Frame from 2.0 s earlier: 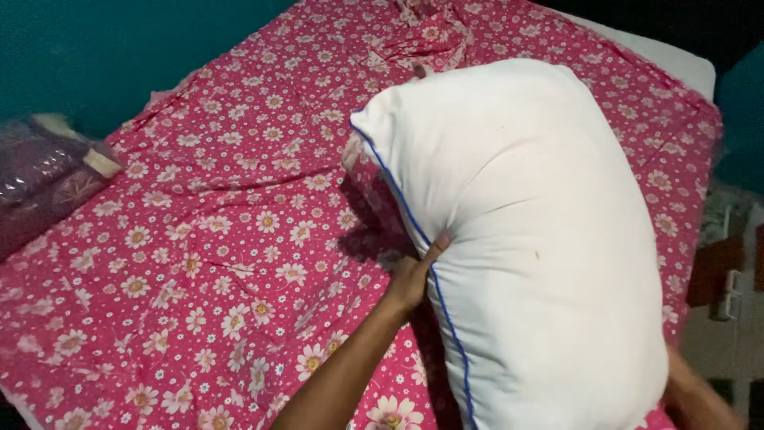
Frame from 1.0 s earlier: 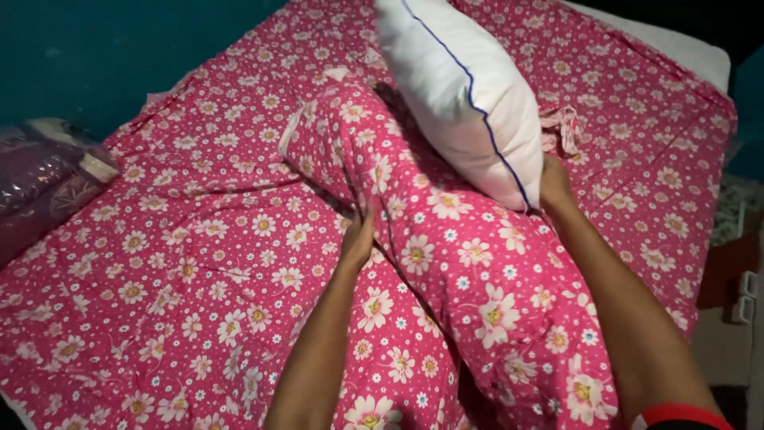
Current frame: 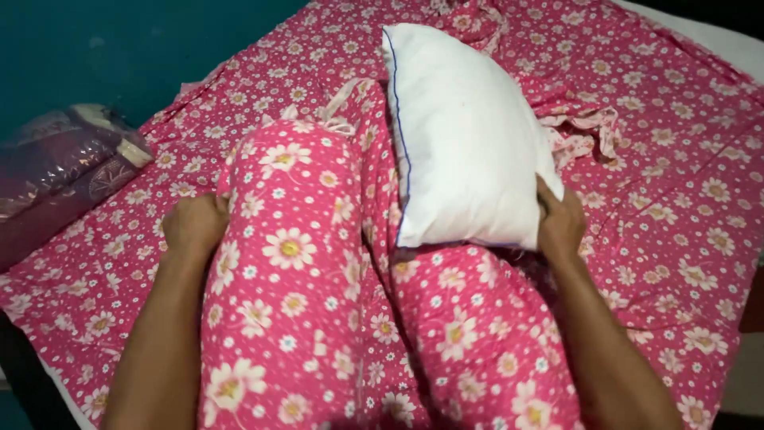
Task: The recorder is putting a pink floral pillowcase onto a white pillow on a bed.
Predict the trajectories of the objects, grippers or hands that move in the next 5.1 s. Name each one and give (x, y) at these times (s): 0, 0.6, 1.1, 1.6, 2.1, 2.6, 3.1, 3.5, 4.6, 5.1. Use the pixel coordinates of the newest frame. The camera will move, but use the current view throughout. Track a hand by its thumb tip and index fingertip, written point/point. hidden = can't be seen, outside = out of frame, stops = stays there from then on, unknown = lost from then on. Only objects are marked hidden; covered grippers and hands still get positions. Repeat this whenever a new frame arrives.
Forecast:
white pillow with blue piping: (466, 141) (461, 156) (416, 158) (431, 184) (460, 231) (492, 278) (487, 260) (481, 237) (477, 288) (481, 289)
pink floral bolster: (284, 281) (206, 306) (190, 276) stops
pink floral bolster: (454, 287) (454, 287) (454, 287) (454, 287) (454, 287) (454, 287) (363, 211) (373, 259) (309, 274) (299, 254)
left hand: (225, 195)/(218, 211) (302, 230)/(266, 190) (331, 192)/(330, 181) (373, 207)/(355, 176) (413, 265)/(416, 249) (406, 286)/(374, 257) (392, 237)/(367, 215) (401, 201)/(371, 189) (283, 236)/(280, 219) (409, 251)/(393, 211)
right hand: (543, 200)/(536, 175) (528, 236)/(526, 210) (495, 252)/(482, 223) (521, 251)/(516, 224) (550, 268)/(577, 235) (569, 307)/(597, 252) (482, 269)/(499, 204) (491, 243)/(484, 173) (423, 303)/(414, 248) (419, 300)/(416, 248)

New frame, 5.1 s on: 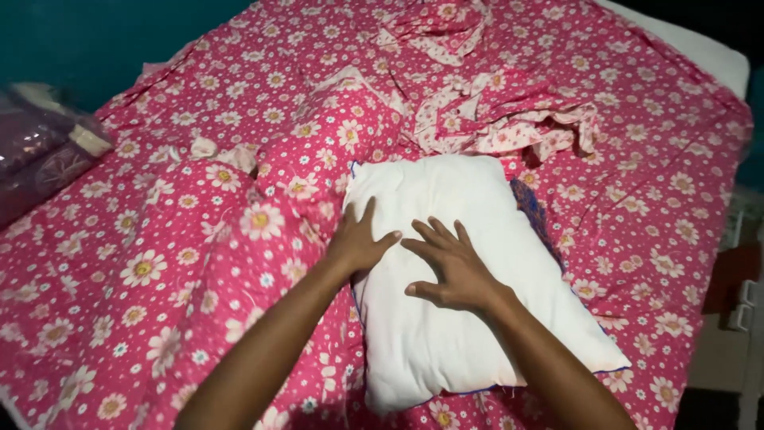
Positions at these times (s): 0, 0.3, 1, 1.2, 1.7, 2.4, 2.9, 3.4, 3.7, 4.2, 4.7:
white pillow with blue piping: (468, 281) (470, 279) (491, 316) (497, 316) (540, 367) (486, 321) stops
pink floral pillowcase: (504, 116) (504, 116) (504, 116) (504, 116) (504, 116) (503, 109) (511, 116) (531, 157) (500, 172) (448, 181) (487, 162)
left hand: (398, 244)/(380, 202) (404, 233)/(359, 199) (415, 235)/(383, 203) (422, 241)/(388, 204) (463, 304)/(436, 302) (473, 199)/(450, 178) (472, 200)/(452, 188) (455, 168)/(464, 180) (422, 180)/(420, 173) (371, 177)/(365, 165) (373, 171)/(371, 167)
right hand: (411, 294)/(406, 241) (464, 248)/(485, 201) (520, 280)/(534, 233) (535, 284)/(533, 238) (581, 288)/(571, 274) (482, 180)/(487, 156) (489, 182)/(488, 174) (477, 192)/(469, 186) (483, 212)/(475, 209) (515, 177)/(525, 187) (581, 135)/(543, 124)

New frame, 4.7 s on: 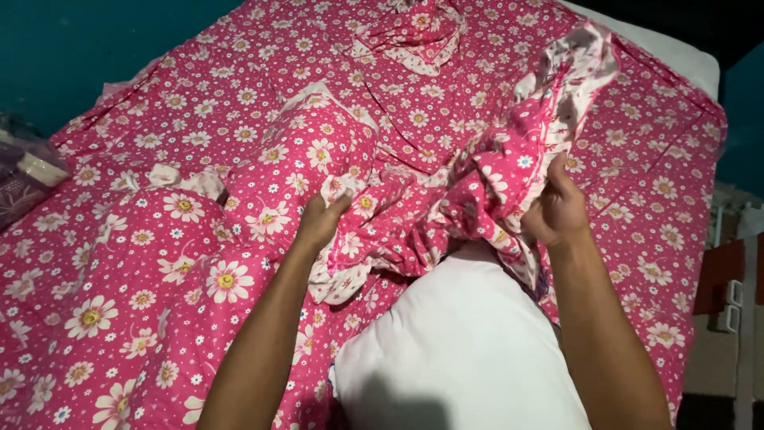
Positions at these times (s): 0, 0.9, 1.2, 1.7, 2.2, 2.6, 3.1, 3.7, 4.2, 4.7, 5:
pink floral pillowcase: (460, 191) (464, 212) (456, 230) (443, 237) (441, 230) (418, 254) (437, 254) (424, 153) (419, 208) stops
left hand: (343, 194)/(342, 189) (438, 261)/(438, 217) (411, 232)/(404, 192) (384, 221)/(398, 204) (379, 267)/(371, 244) (384, 226)/(390, 230) (400, 313)/(400, 266) (363, 220)/(369, 165) (352, 234)/(345, 244) (349, 213)/(350, 227) (339, 216)/(343, 213)
right hand: (561, 153)/(520, 140) (434, 219)/(435, 189) (468, 210)/(454, 197) (461, 256)/(459, 212) (494, 203)/(490, 186) (477, 216)/(462, 216) (464, 277)/(459, 252) (489, 176)/(487, 133) (522, 207)/(519, 204) (528, 193)/(522, 193) (545, 206)/(532, 194)

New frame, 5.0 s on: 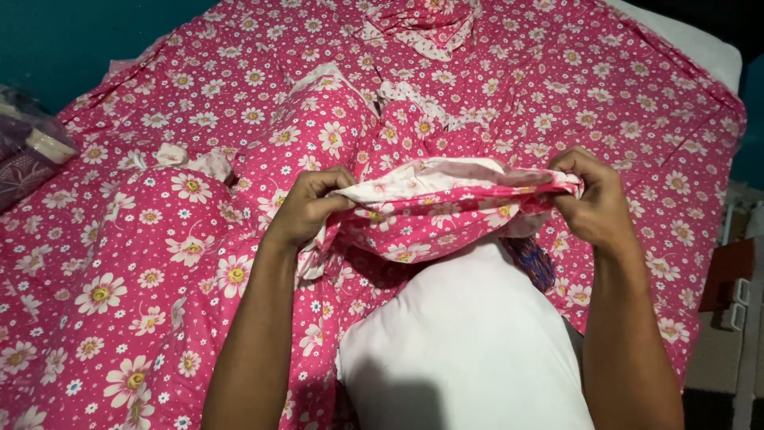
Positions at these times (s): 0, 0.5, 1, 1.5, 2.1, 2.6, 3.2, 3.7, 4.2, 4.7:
white pillow with blue piping: (472, 358) (472, 358) (472, 358) (472, 358) (472, 358) (472, 358) (472, 358) (472, 358) (471, 372) (471, 388)
pink floral pillowcase: (436, 197) (441, 201) (449, 214) (420, 197) (412, 195) (399, 200) (411, 218) (426, 201) stops
left hand: (349, 205)/(354, 202) (350, 194)/(356, 194) (395, 251)/(396, 213) (405, 226)/(416, 214) (391, 210)/(403, 197) (362, 187)/(390, 182) (379, 196)/(397, 193) (378, 190)/(339, 167) (399, 258)/(382, 238) (357, 210)/(349, 202)
right hand: (561, 201)/(549, 188) (572, 200)/(563, 206) (547, 177)/(538, 186) (447, 258)/(454, 186) (504, 183)/(458, 171) (447, 215)/(436, 207) (454, 243)/(450, 215) (491, 198)/(513, 176) (449, 267)/(474, 249) (478, 276)/(487, 255)

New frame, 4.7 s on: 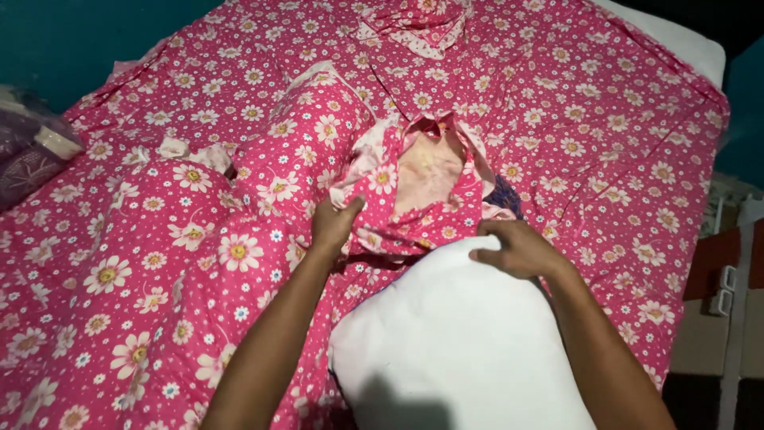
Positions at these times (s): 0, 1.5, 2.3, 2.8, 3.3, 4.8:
white pillow with blue piping: (460, 352) (475, 345) (412, 340) (420, 334) (422, 341) (454, 346)
pink floral pillowcase: (418, 189) (411, 188) (404, 175) (411, 173) (425, 176) (448, 189)
left hand: (356, 199)/(349, 192) (421, 259)/(404, 256) (403, 220)/(395, 208) (396, 215)/(397, 198) (379, 215)/(380, 199) (388, 250)/(383, 238)
right hand: (472, 260)/(482, 241) (547, 195)/(544, 200) (444, 218)/(442, 211) (454, 210)/(456, 197) (467, 225)/(488, 201) (494, 211)/(498, 194)

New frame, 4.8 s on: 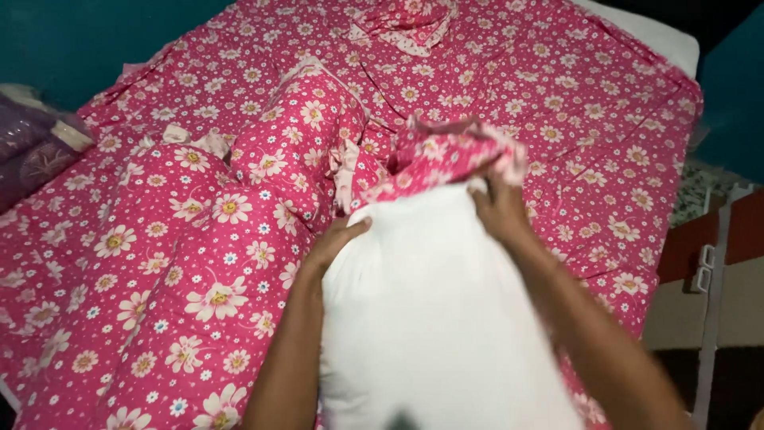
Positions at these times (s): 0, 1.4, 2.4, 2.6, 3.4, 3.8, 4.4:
white pillow with blue piping: (436, 317) (472, 322) (471, 312) (476, 313) (479, 309) (467, 310) (474, 309)
left hand: (374, 229)/(371, 221) (397, 210)/(391, 204) (383, 239)/(378, 225) (377, 227)/(373, 223) (378, 216)/(365, 219) stops
right hand: (471, 191)/(475, 176) (452, 212)/(447, 201) (506, 182)/(514, 178) (508, 197)/(514, 186) (496, 187)/(507, 178) (387, 256)/(387, 208) (418, 217)/(406, 203)

